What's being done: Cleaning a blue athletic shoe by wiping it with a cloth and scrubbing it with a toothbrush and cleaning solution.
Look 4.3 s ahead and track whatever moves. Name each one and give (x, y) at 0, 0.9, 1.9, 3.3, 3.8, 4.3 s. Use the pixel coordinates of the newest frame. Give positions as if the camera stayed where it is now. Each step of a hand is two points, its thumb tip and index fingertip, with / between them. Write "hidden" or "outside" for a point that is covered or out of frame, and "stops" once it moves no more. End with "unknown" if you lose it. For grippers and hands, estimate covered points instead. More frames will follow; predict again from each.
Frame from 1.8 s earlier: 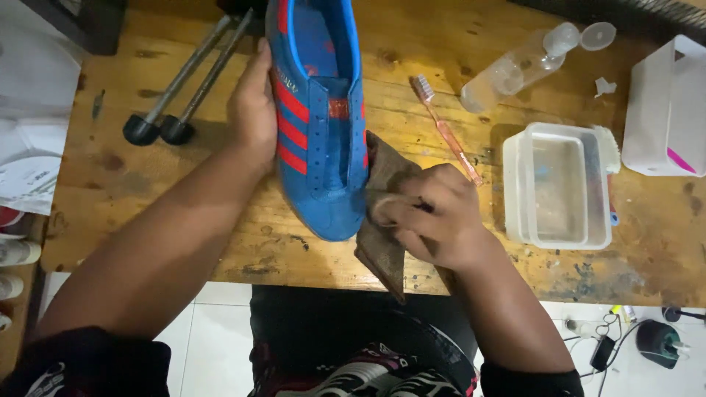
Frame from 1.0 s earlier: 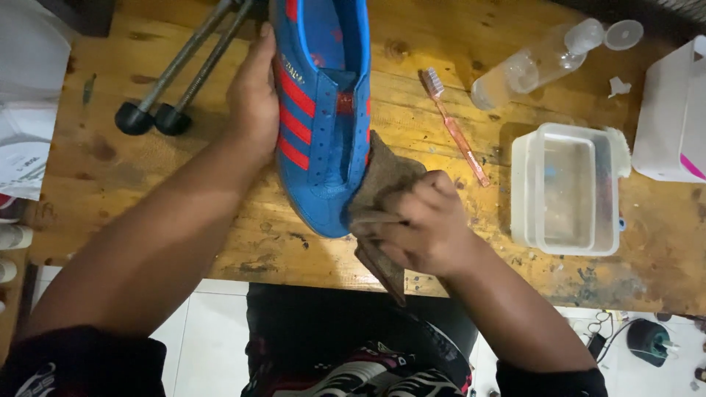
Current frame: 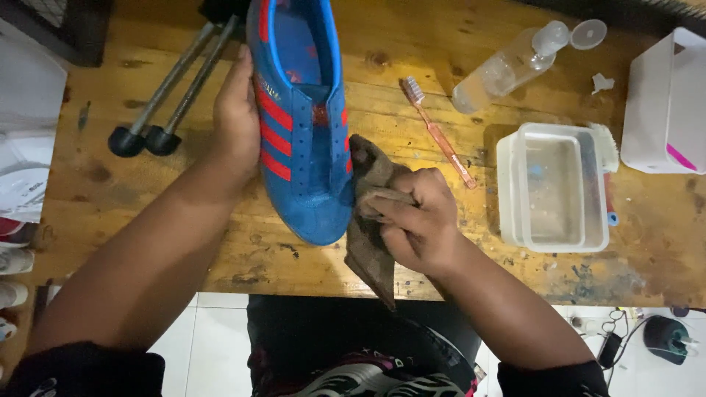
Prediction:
brown cloth: (373, 214) (369, 211) (363, 212) (365, 213) (359, 214) (391, 197)
left hand: (245, 51)/(288, 57) (248, 53)/(294, 58) (235, 49)/(278, 43) (237, 52)/(278, 52) (238, 50)/(279, 48) (235, 47)/(274, 53)
right hand: (387, 213)/(364, 211) (359, 223)/(354, 220) (356, 228)/(346, 222) (361, 227)/(348, 230) (354, 240)/(351, 241) (446, 168)/(461, 155)

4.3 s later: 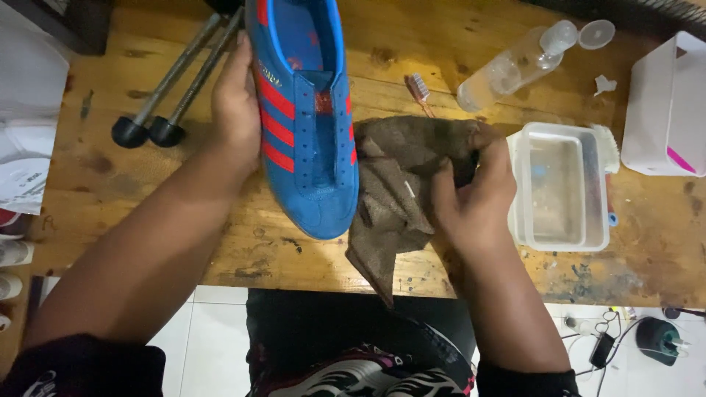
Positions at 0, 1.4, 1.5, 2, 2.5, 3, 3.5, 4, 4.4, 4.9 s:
blue sneaker with red stripes: (303, 106) (300, 101) (301, 101) (297, 97) (305, 111) (333, 148) (343, 178) (344, 174) (345, 175) (357, 183)
brown cloth: (397, 193) (428, 201) stops
pink-orange toothbrush: (435, 119) (438, 131) (440, 131) (474, 122) (625, 205) (607, 229) (608, 237) (635, 246) (651, 265) (607, 281)
left hand: (244, 40)/(282, 47) (245, 39)/(278, 32) (245, 37)/(279, 32) (235, 37)/(267, 34) (259, 59)/(287, 58) (268, 111)/(315, 103) (300, 161)/(339, 143) (296, 158)/(341, 138) (298, 158)/(339, 141) (304, 166)/(338, 141)
right hand: (451, 165)/(467, 152) (439, 161)/(450, 152) (442, 160)/(452, 151) (472, 158)/(482, 139) (596, 227)/(606, 211) (597, 240)/(598, 226) (591, 247)/(590, 230) (613, 254)/(614, 236) (640, 276)/(635, 262) (597, 287)/(599, 268)

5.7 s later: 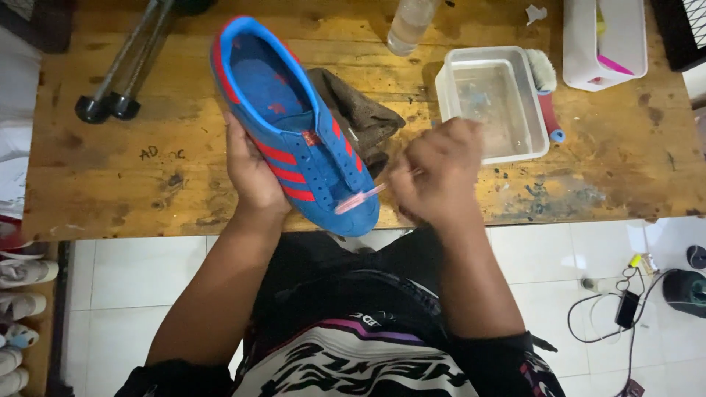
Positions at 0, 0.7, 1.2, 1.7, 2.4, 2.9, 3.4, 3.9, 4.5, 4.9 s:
pink-orange toothbrush: (381, 189) (405, 179) (403, 180) (400, 180) (399, 215) (393, 220) (385, 219) (382, 215) (396, 193) (389, 221)
left hand: (230, 109)/(264, 92) (231, 113)/(267, 93) (236, 112)/(274, 91) (240, 113)/(276, 91) (242, 111)/(280, 90) (242, 111)/(279, 94) (239, 112)/(278, 92) (234, 112)/(271, 87) (238, 111)/(273, 91) (240, 114)/(276, 90)
right hand: (400, 154)/(417, 174) (429, 149)/(438, 169) (427, 152)/(434, 171) (422, 151)/(435, 169) (426, 179)/(438, 197) (418, 180)/(430, 199) (413, 177)/(426, 197) (412, 178)/(425, 196) (422, 173)/(430, 198) (415, 183)/(427, 203)

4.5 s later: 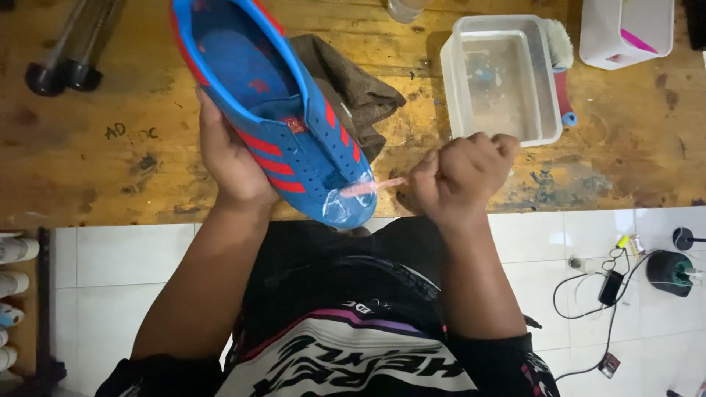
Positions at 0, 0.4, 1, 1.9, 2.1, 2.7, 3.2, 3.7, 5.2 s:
pink-orange toothbrush: (393, 182) (384, 211) (401, 177) (362, 200) (384, 183) (372, 196) (370, 197) (369, 199) (375, 211)
right hand: (422, 160)/(429, 188) (414, 171)/(426, 193) (436, 156)/(446, 181) (405, 160)/(423, 178) (424, 151)/(437, 173) (407, 157)/(422, 183) (407, 158)/(422, 181) (408, 159)/(424, 182) (408, 172)/(419, 189)

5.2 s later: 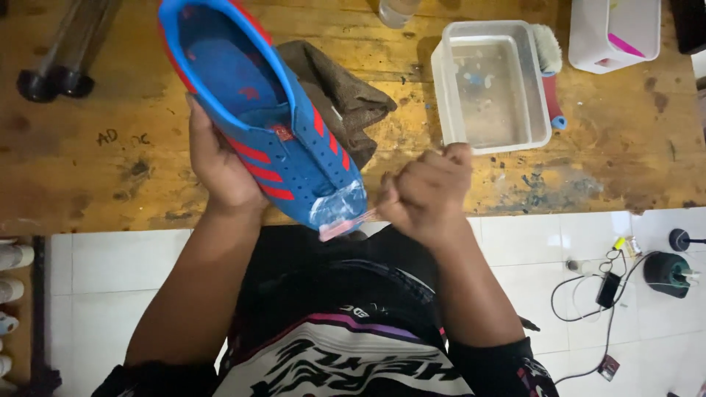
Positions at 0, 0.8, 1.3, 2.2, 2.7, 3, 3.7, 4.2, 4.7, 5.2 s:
pink-orange toothbrush: (367, 215) (385, 208) (373, 217) (391, 184) (387, 195) (379, 195) (384, 198) (392, 196) (398, 185) (396, 189)
right hand: (399, 176)/(411, 193) (413, 174)/(427, 197) (406, 175)/(416, 200) (419, 165)/(430, 187) (410, 173)/(427, 190) (408, 176)/(420, 199) (413, 174)/(429, 192) (419, 174)/(436, 196) (430, 166)/(444, 188) (425, 170)/(438, 191)

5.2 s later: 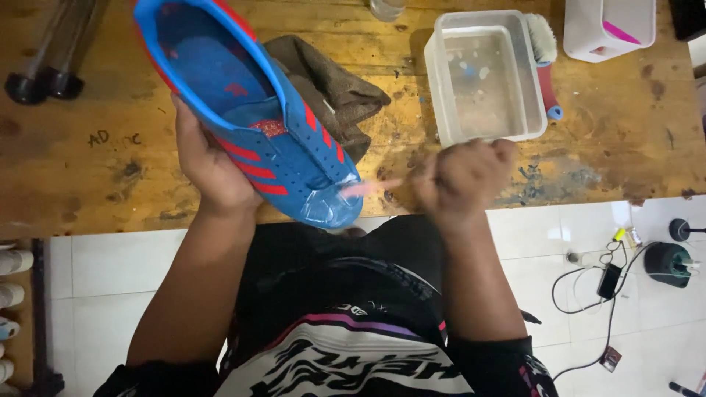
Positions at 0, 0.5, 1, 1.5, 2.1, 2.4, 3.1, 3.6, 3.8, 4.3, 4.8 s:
blue sneaker with red stripes: (252, 115) (250, 114) (248, 113) (226, 104) (109, 56) (105, 16) (175, 4) (180, 27) (196, 34) (203, 35) (209, 39)
brown cloth: (335, 95) (335, 95) (335, 95) (335, 95) (335, 95) (335, 95) (301, 133) (316, 122) (284, 134) (287, 133) (275, 131)
pink-orange toothbrush: (390, 183) (380, 183) (362, 194) (410, 158) (386, 63) (369, 65) (364, 69) stops
left hand: (188, 94)/(224, 61) (185, 92)/(221, 60) (179, 98)/(219, 65) (154, 89)/(189, 58) (19, 44)/(74, 17) outside/(79, 22) outside outside outside outside outside
right hand: (419, 163)/(433, 184) (406, 163)/(424, 177) (386, 168)/(404, 189) (455, 133)/(453, 161) (418, 77)/(410, 88) (393, 108)/(396, 100) (293, 154)/(304, 67) (337, 153)/(359, 88) (310, 159)/(291, 108) (306, 113)/(295, 95) (267, 126)/(259, 122)

